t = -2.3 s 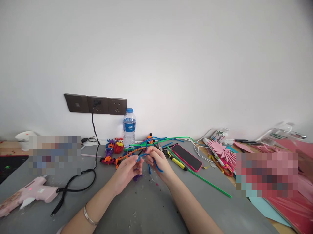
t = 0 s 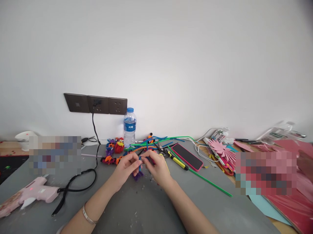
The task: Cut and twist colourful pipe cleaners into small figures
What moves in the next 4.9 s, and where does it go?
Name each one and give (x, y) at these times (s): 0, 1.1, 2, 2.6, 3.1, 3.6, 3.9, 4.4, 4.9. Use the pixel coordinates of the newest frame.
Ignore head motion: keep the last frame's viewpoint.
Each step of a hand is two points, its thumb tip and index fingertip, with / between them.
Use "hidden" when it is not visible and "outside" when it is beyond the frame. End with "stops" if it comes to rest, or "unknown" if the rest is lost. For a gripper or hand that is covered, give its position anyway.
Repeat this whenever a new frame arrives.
left hand: (141, 159)/(138, 166) (139, 157)/(137, 160) (136, 153)/(133, 159) (135, 154)/(133, 158) (141, 157)/(136, 163) (140, 161)/(137, 165) (142, 162)/(138, 166) (139, 157)/(135, 163) (137, 155)/(135, 157)

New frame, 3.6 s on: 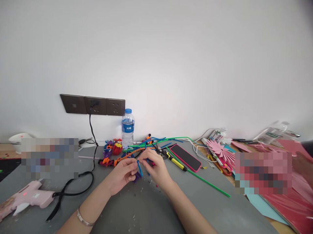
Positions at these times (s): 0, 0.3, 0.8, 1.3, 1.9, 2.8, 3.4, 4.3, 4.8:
blue pipe cleaner: (139, 166) (139, 166) (138, 162) (139, 159) (138, 162) (140, 162) (143, 156) (142, 161) (143, 160)
blue pipe cleaner: hidden hidden hidden hidden (147, 155) (147, 154) (149, 167) stops
left hand: (138, 163)/(135, 167) (139, 164)/(136, 169) (137, 159)/(133, 165) (135, 157)/(133, 159) (136, 162)/(136, 164) (137, 163)/(138, 162) (135, 158)/(135, 160) (139, 160)/(137, 167) (143, 166)/(136, 171)
right hand: (141, 159)/(139, 163) (141, 159)/(138, 163) (141, 160)/(140, 166) (139, 160)/(137, 162) (139, 161)/(139, 165) (141, 161)/(142, 166) (153, 146)/(142, 154) (140, 160)/(140, 162) (141, 161)/(143, 161)

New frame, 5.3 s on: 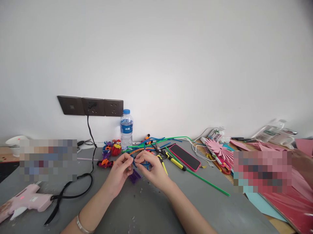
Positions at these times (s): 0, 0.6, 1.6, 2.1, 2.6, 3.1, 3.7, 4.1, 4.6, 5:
blue pipe cleaner: (148, 169) (148, 169) (148, 170) (148, 170) (148, 169) (146, 166) (146, 161) stops
left hand: (133, 157)/(129, 164) (136, 161)/(135, 160) (140, 165)/(139, 168) (139, 163)/(140, 168) (139, 163)/(137, 169) (140, 162)/(136, 171) (134, 157)/(131, 163) (134, 157)/(131, 161) (135, 161)/(134, 161) (135, 161)/(134, 162)

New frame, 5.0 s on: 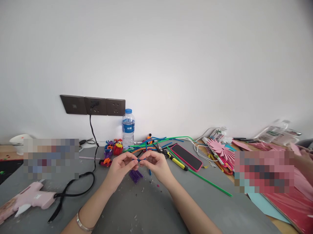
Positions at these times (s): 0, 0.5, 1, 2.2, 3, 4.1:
blue pipe cleaner: (138, 161) (139, 161) (139, 161) (141, 167) (134, 159) (139, 164)
left hand: (137, 160)/(136, 161) (137, 161)/(138, 166) (138, 161)/(138, 166) (144, 169)/(139, 174) (135, 156)/(134, 158) (141, 161)/(140, 165)
right hand: (140, 162)/(141, 161) (141, 161)/(143, 161) (141, 158)/(143, 161) (142, 166)/(142, 164) (140, 162)/(133, 157) (141, 157)/(141, 161)

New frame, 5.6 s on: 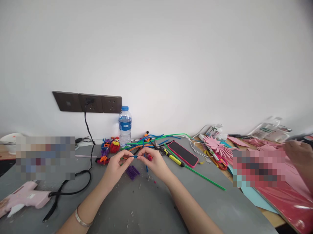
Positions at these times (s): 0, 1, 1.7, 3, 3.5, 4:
blue pipe cleaner: (135, 157) (132, 154) (138, 168) (139, 170) (137, 169) (139, 166)
blue pipe cleaner: (146, 161) (149, 148) (145, 147) (147, 149) (145, 150) (147, 150)
left hand: (133, 158)/(133, 159) (135, 158)/(135, 153) (140, 163)/(141, 164) (140, 164)/(141, 167) (140, 165)/(140, 168) (142, 168)/(141, 174)
right hand: (138, 157)/(138, 159) (144, 149)/(147, 156) (140, 153)/(143, 156) (138, 156)/(142, 158) (139, 158)/(141, 159) (142, 164)/(142, 162)

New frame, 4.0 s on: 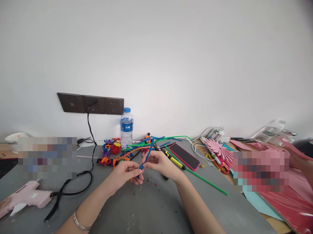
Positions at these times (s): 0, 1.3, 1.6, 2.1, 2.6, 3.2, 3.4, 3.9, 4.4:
blue pipe cleaner: (141, 168) (143, 163) (139, 169) (134, 162) (132, 157) (137, 157) (136, 158) (137, 159) (139, 170)
blue pipe cleaner: (149, 151) (155, 153) (152, 157) (147, 164) (144, 166) (152, 153) (151, 154) (150, 152) (146, 158)
left hand: (144, 170)/(142, 175) (141, 161)/(142, 159) (140, 161)/(138, 166) (134, 156)/(133, 160) (132, 154)/(130, 156) (137, 161)/(135, 160) (136, 160)/(135, 160) (135, 161)/(137, 164) (141, 164)/(141, 169)
right hand: (143, 165)/(143, 164) (145, 156)/(144, 158) (141, 161)/(140, 162) (137, 162)/(138, 165) (134, 163)/(135, 164) (143, 154)/(141, 156) (142, 156)/(140, 158) (142, 156)/(142, 156) (141, 164)/(139, 165)

